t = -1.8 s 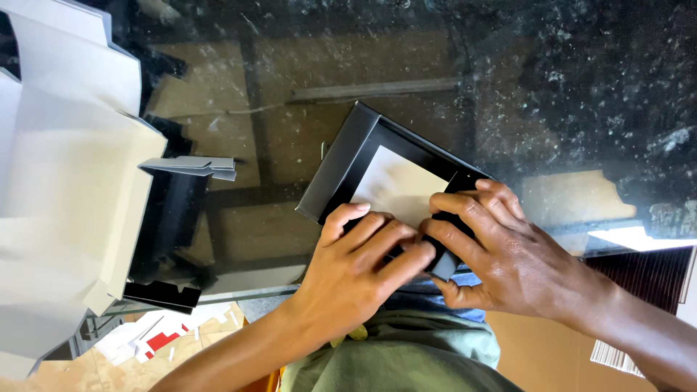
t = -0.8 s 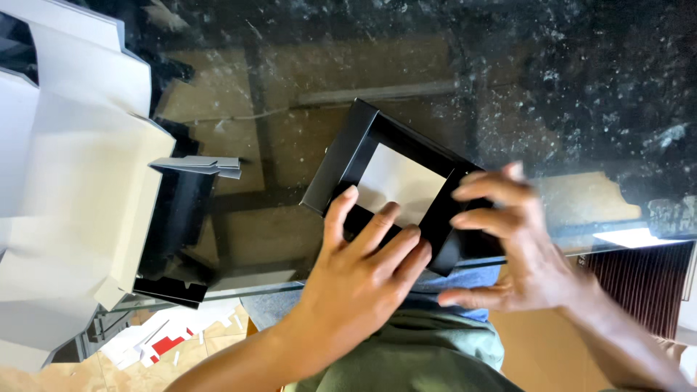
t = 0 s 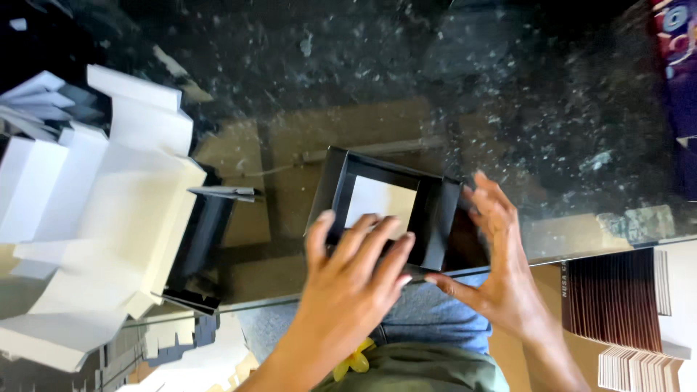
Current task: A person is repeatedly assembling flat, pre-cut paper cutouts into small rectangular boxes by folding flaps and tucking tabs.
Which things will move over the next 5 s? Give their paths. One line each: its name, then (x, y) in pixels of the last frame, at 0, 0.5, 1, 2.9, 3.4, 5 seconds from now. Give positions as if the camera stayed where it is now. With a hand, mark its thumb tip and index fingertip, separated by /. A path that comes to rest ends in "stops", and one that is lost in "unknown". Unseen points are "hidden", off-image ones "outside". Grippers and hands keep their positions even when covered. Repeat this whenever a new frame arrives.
black-and-white box cutout: (114, 218) (114, 218) (114, 218) (114, 218) (114, 218) (477, 166)
left hand: (402, 271)/(402, 238) (324, 265)/(324, 246) (409, 140)/(397, 117) (302, 301)/(305, 274) (163, 314)/(98, 281) outside/(48, 357)
right hand: (429, 276)/(474, 194) (394, 263)/(393, 229) (400, 257)/(391, 232) outside outside (602, 221)/(573, 181)

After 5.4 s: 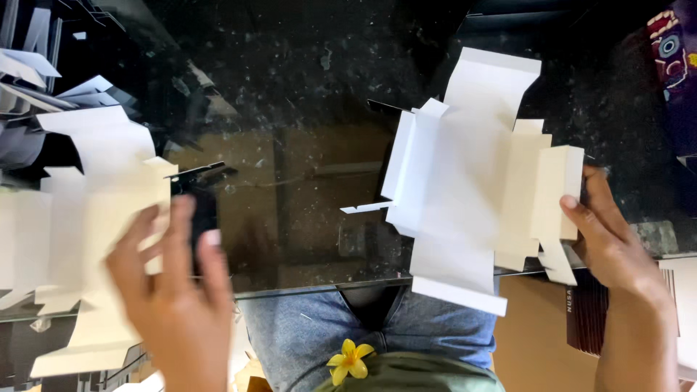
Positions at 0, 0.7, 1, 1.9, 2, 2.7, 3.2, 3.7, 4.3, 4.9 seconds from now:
black-and-white box cutout: (470, 183) (426, 234) (418, 235) (422, 234) (422, 232) (407, 240) (403, 240) (410, 243) (414, 246) (421, 257)
left hand: (204, 232)/(185, 201) (390, 234)/(389, 212) (383, 232)/(388, 176) (401, 174)/(412, 178) (401, 184)/(412, 182) (390, 194)/(404, 191) (402, 201)/(388, 182) (381, 195)/(385, 181) (379, 189)/(384, 187) (382, 220)/(395, 205)
right hand: (568, 199)/(566, 161) (474, 251)/(471, 209) (433, 234)/(437, 181) (446, 233)/(426, 190) (438, 236)/(431, 192) (430, 196)/(426, 185) (429, 199)/(423, 190) (430, 199)/(421, 190) (432, 191)/(429, 181) (460, 192)/(434, 192)

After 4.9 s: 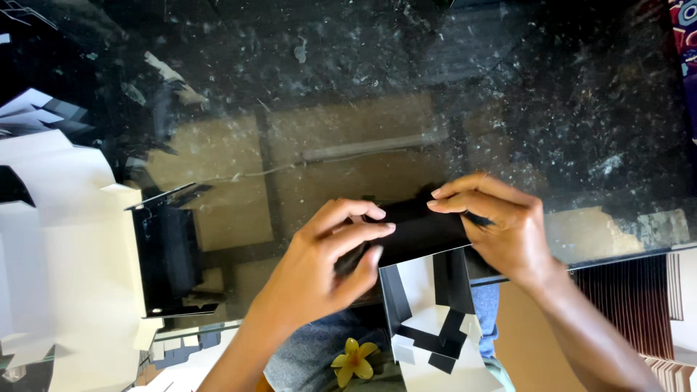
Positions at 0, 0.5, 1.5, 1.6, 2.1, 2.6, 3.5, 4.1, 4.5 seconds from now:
black-and-white box cutout: (423, 283) (420, 289) (417, 290) (416, 289) (415, 291) (413, 297) (414, 289) (398, 228) (400, 212)
left hand: (377, 249)/(392, 230) (400, 249)/(393, 227) (371, 223)/(393, 216) (363, 231)/(393, 219) (370, 242)/(387, 216) (377, 252)/(390, 228) (373, 226)/(382, 220) (465, 205)/(471, 192) (435, 276)/(401, 267)
right hand: (462, 202)/(434, 207) (438, 247)/(432, 209) (429, 229)/(416, 202) (421, 229)/(418, 205) (426, 235)/(413, 206) (435, 236)/(413, 210) (426, 234)/(417, 202) (482, 276)/(463, 243) (459, 270)/(453, 247)

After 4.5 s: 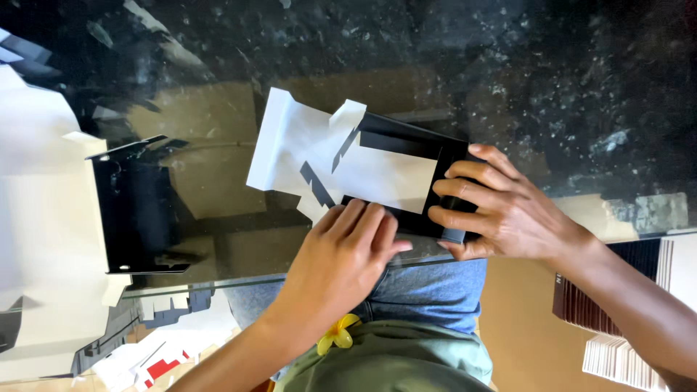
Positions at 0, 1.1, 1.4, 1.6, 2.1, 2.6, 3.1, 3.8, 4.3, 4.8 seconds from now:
left hand: (412, 244)/(377, 233) (441, 228)/(405, 210) (447, 245)/(403, 210) (442, 249)/(405, 207) (428, 222)/(408, 220) (396, 223)/(412, 226) (404, 215)/(414, 212) (402, 211)/(412, 210) (407, 218)/(414, 214) (409, 223)/(412, 219)
right hand: (440, 240)/(435, 216) (425, 244)/(417, 203) (424, 247)/(422, 201) (424, 245)/(421, 197) (432, 248)/(436, 208) (432, 250)/(434, 207) (429, 255)/(443, 229) (421, 253)/(437, 215) (428, 254)/(434, 193) (427, 247)/(440, 201)

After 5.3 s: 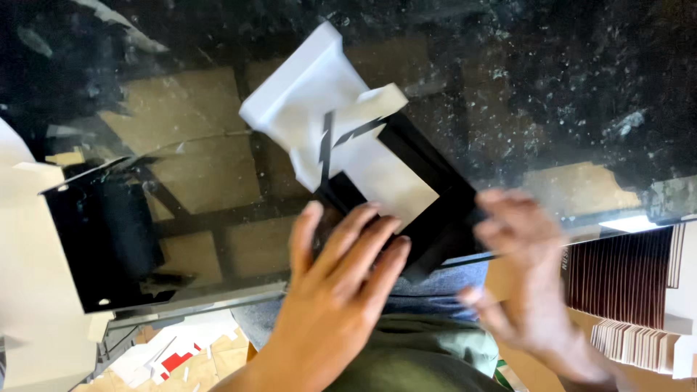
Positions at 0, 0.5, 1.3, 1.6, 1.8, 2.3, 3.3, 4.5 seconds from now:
black-and-white box cutout: (376, 180) (378, 181) (384, 193) (382, 196) (379, 204) (369, 210) (362, 218) (370, 250)
left hand: (385, 266)/(401, 245) (396, 297)/(376, 258) (350, 148)/(334, 153) (345, 149)/(358, 116) (349, 151)/(364, 142) (339, 154)/(343, 173) (293, 184)/(324, 164) (293, 214)/(282, 224)
right hand: (462, 289)/(482, 220) (469, 221)/(482, 172) (399, 134)/(408, 129) (397, 146)/(399, 140) (403, 161)/(415, 112) (396, 161)/(393, 147) (385, 166)/(372, 160) (391, 158)/(386, 153)

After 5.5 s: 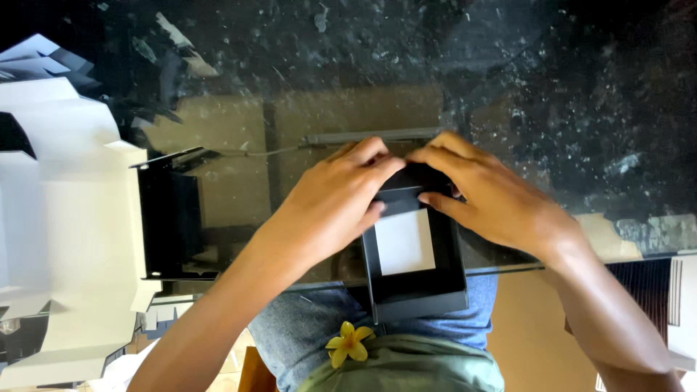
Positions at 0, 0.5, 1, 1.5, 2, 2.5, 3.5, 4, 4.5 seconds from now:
black-and-white box cutout: (412, 242) (411, 245) (411, 247) (409, 250) (405, 254) (395, 251) (395, 248) (381, 204) (370, 195)
left hand: (377, 207)/(398, 168) (360, 202)/(385, 183) (367, 193)/(384, 189) (365, 202)/(357, 195) (410, 205)/(400, 180) (398, 202)/(395, 181) (403, 190)/(394, 177) (434, 182)/(449, 175) (386, 266)/(375, 241)
right hand: (423, 199)/(407, 160) (424, 196)/(420, 167) (411, 200)/(412, 172) (407, 200)/(404, 174) (417, 206)/(415, 180) (453, 205)/(427, 177) (473, 190)/(456, 173) (437, 247)/(434, 224) (416, 255)/(416, 210)

